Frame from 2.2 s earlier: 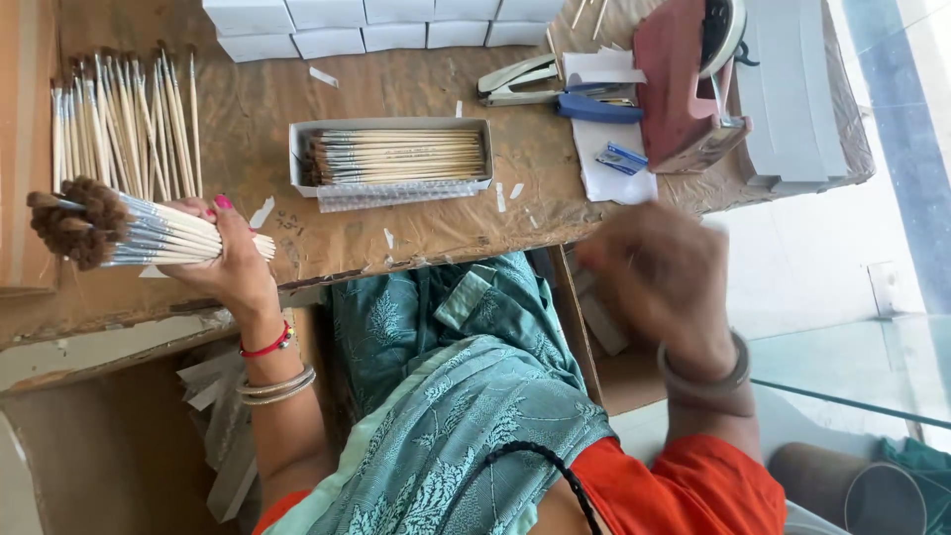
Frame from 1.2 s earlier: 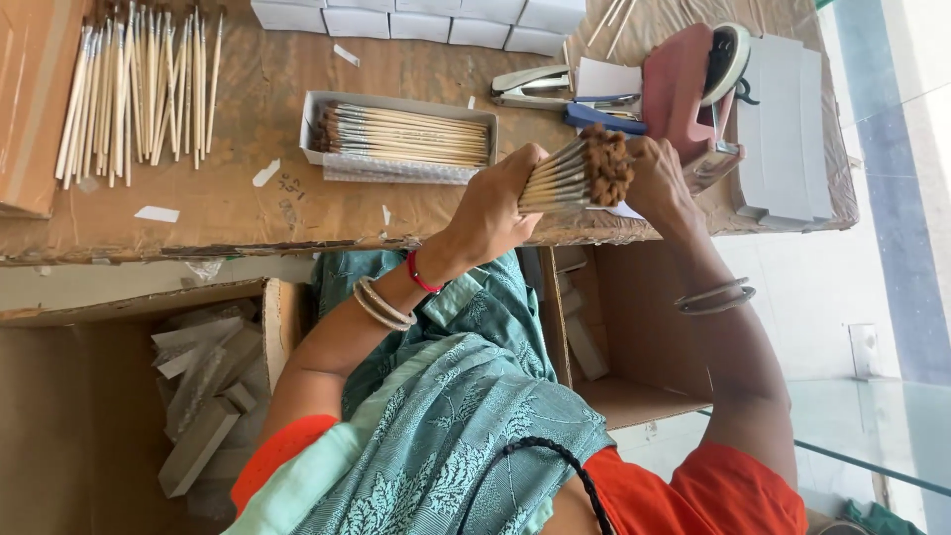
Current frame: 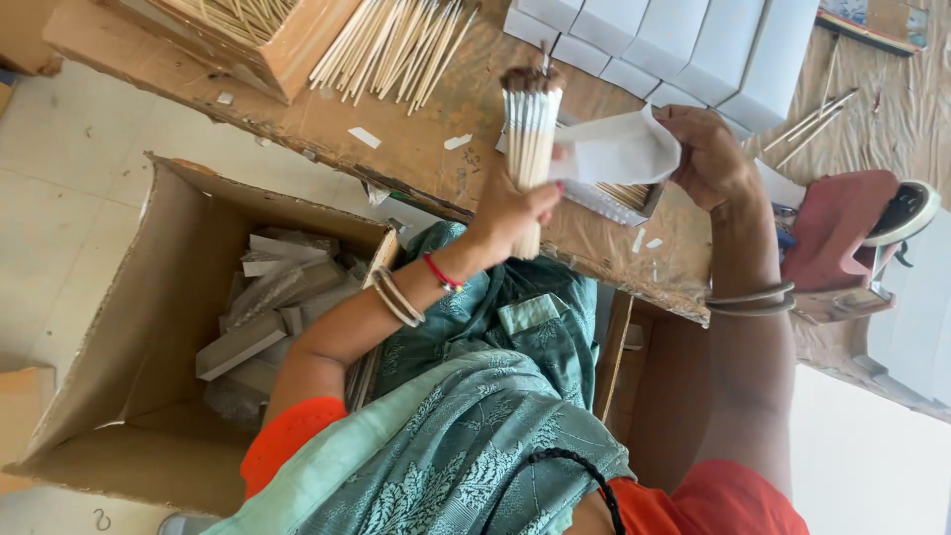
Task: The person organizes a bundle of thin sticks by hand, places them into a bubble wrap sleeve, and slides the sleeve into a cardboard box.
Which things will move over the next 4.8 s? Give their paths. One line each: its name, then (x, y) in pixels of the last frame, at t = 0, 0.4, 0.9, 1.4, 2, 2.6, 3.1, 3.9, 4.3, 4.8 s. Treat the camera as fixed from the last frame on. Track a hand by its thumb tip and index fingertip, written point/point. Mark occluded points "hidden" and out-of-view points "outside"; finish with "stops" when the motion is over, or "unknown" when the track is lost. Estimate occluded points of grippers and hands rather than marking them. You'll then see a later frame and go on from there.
bundle of wooden paintbrushes: (529, 156) (551, 110) (537, 104) (587, 25) (580, 45) (583, 153) (573, 151) (571, 197) (567, 173) (567, 173)
open white cardboard box: (594, 181) (594, 181) (594, 181) (594, 181) (594, 181) (594, 181) (594, 181) (573, 202) (568, 180) (568, 180)
white paper sheet: (617, 150) (582, 144) (599, 145) (579, 150) (566, 150) hidden hidden hidden hidden hidden
bubble wrap sleeve: (602, 205) (602, 205) (602, 205) (602, 205) (602, 205) (602, 205) (578, 231) (559, 253) (564, 227) (564, 227)
left hand: (558, 196)/(563, 164) (544, 160)/(579, 117) (520, 154)/(561, 122) (615, 63)/(630, 47) (577, 91)/(600, 61) (568, 194)/(558, 148) (554, 173)/(581, 128) (496, 224)/(507, 135) (469, 181)/(492, 103) (608, 263)/(632, 235)
right hand: (670, 115)/(642, 124) (625, 125)/(621, 101) (634, 149)/(627, 144) (605, 147)/(627, 132) (604, 143)/(623, 127) (673, 154)/(693, 137) (533, 200)/(601, 142) (639, 260)/(664, 182) (653, 270)/(670, 235) (729, 279)/(735, 285)

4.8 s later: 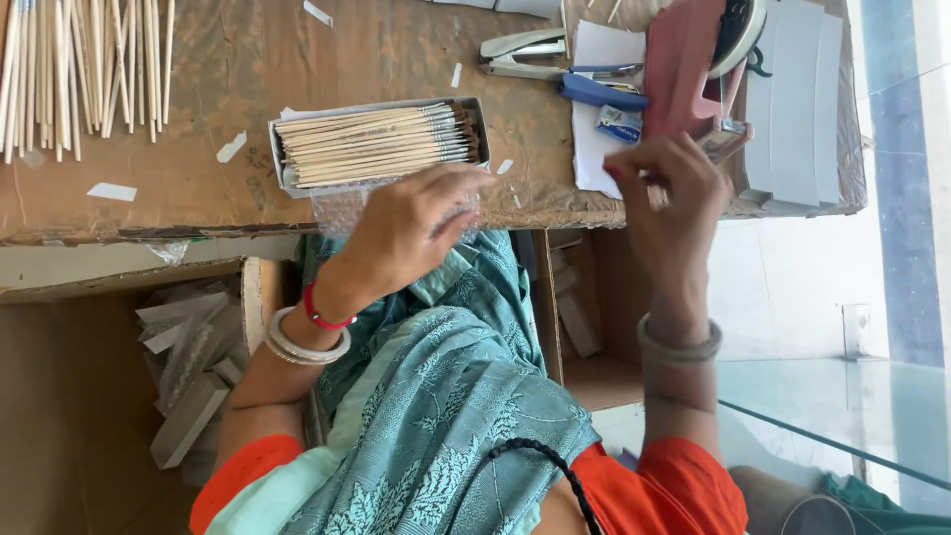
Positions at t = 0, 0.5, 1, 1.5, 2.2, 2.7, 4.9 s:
white paper sheet: (602, 134) (598, 157) (544, 178) (404, 118) (356, 145) (390, 144) hidden
left hand: (476, 214)/(484, 175) (556, 177)/(584, 144) (603, 143)/(600, 99) (331, 75)/(309, 60) (472, 169)/(422, 109) (337, 206)/(347, 118) unknown
right hand: (607, 178)/(615, 181) (605, 129)/(605, 127) (615, 123)/(617, 117) (511, 56)/(528, 82) (426, 157)/(433, 91) (512, 197)/(448, 117) (624, 282)/(612, 280)

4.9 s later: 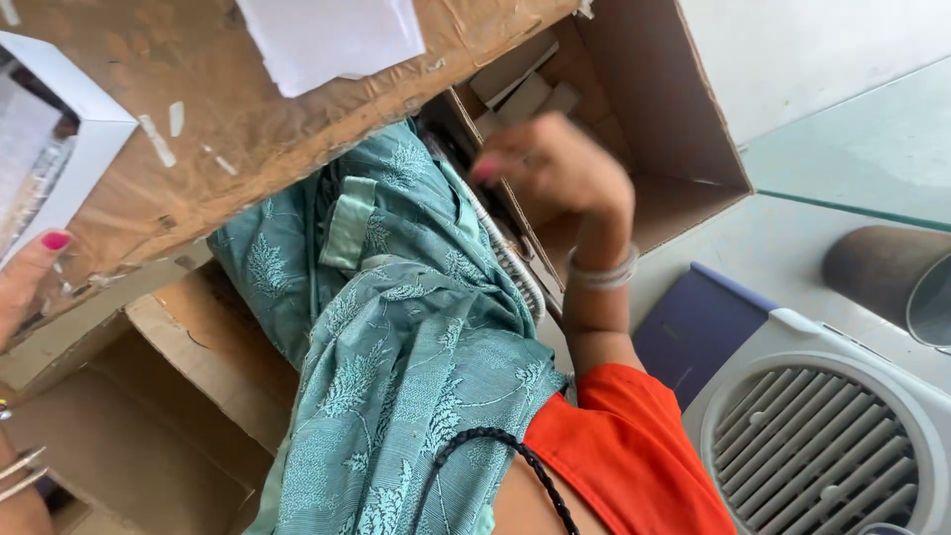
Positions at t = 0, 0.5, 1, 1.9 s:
open white cardboard box: hidden hidden (49, 106) (51, 188)
white cardboard box lid: hidden hidden (540, 257) (141, 54)
right hand: (484, 170)/(479, 168) (523, 176)/(516, 183) (553, 228)/(559, 234) outside

